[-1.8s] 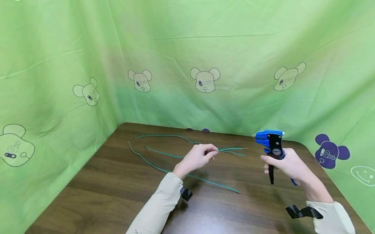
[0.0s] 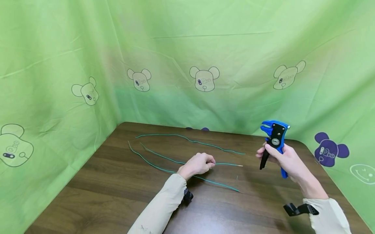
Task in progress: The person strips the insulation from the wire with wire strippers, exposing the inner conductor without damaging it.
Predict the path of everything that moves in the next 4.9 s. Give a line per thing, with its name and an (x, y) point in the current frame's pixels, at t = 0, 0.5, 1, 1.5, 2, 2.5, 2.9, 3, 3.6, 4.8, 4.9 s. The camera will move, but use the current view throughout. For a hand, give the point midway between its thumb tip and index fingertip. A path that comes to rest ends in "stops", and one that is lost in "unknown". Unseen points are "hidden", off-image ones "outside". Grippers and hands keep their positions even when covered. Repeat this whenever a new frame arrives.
blue and black wire stripper: (275, 142) (273, 143) (272, 145) (268, 148) stops
left hand: (224, 165) (228, 164) (232, 159) (234, 156) (238, 155) (242, 152) (240, 155) (239, 155) (239, 155) (242, 147) (242, 148)
right hand: (274, 146) (272, 148) (271, 149) (268, 152) stops

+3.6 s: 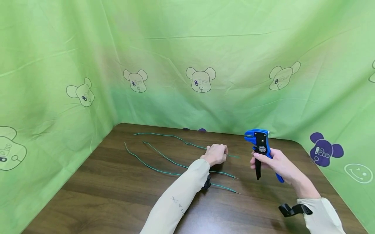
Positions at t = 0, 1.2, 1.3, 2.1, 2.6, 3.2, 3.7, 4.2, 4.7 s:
blue and black wire stripper: (262, 150) (263, 149) (263, 149) (262, 149) (260, 150) (259, 152) (257, 153) (255, 155) (254, 156)
left hand: (235, 156) (238, 148) (238, 148) (235, 147) (233, 145) stops
right hand: (264, 154) (264, 153) (264, 154) (263, 155) (262, 156) (261, 158) (259, 161) (258, 163) (256, 163)

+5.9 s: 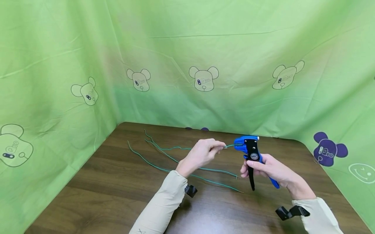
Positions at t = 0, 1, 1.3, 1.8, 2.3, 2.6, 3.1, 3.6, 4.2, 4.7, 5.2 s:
blue and black wire stripper: (254, 157) (253, 157) (252, 156) (253, 156) (256, 155) (256, 154) (257, 154) (259, 153) stops
kinked green insulated wire: (190, 148) (189, 148) (189, 147) (189, 148) (189, 149) (188, 150) (186, 152) (186, 151) (183, 147) (180, 145) (179, 145)
left hand: (234, 147) (233, 146) (232, 146) (232, 147) (234, 148) (234, 148) (234, 149) (233, 149) (228, 145) (225, 143) (223, 142)
right hand: (256, 165) (252, 167) (251, 167) (253, 168) (259, 167) (259, 167) (258, 166) (259, 165) (263, 165) (262, 161) (263, 160)

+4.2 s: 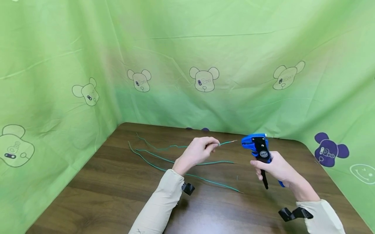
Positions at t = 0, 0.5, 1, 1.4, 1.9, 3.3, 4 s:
blue and black wire stripper: (263, 155) (264, 154) (262, 155) (261, 156) (258, 161) (262, 174) (263, 180)
kinked green insulated wire: (183, 147) (181, 145) (179, 146) (176, 146) (170, 146) (161, 150) (162, 150)
left hand: (229, 145) (225, 144) (224, 143) (220, 144) (214, 146) (205, 154) (205, 151)
right hand: (264, 165) (263, 161) (264, 161) (265, 162) (263, 164) (273, 178) (274, 181)

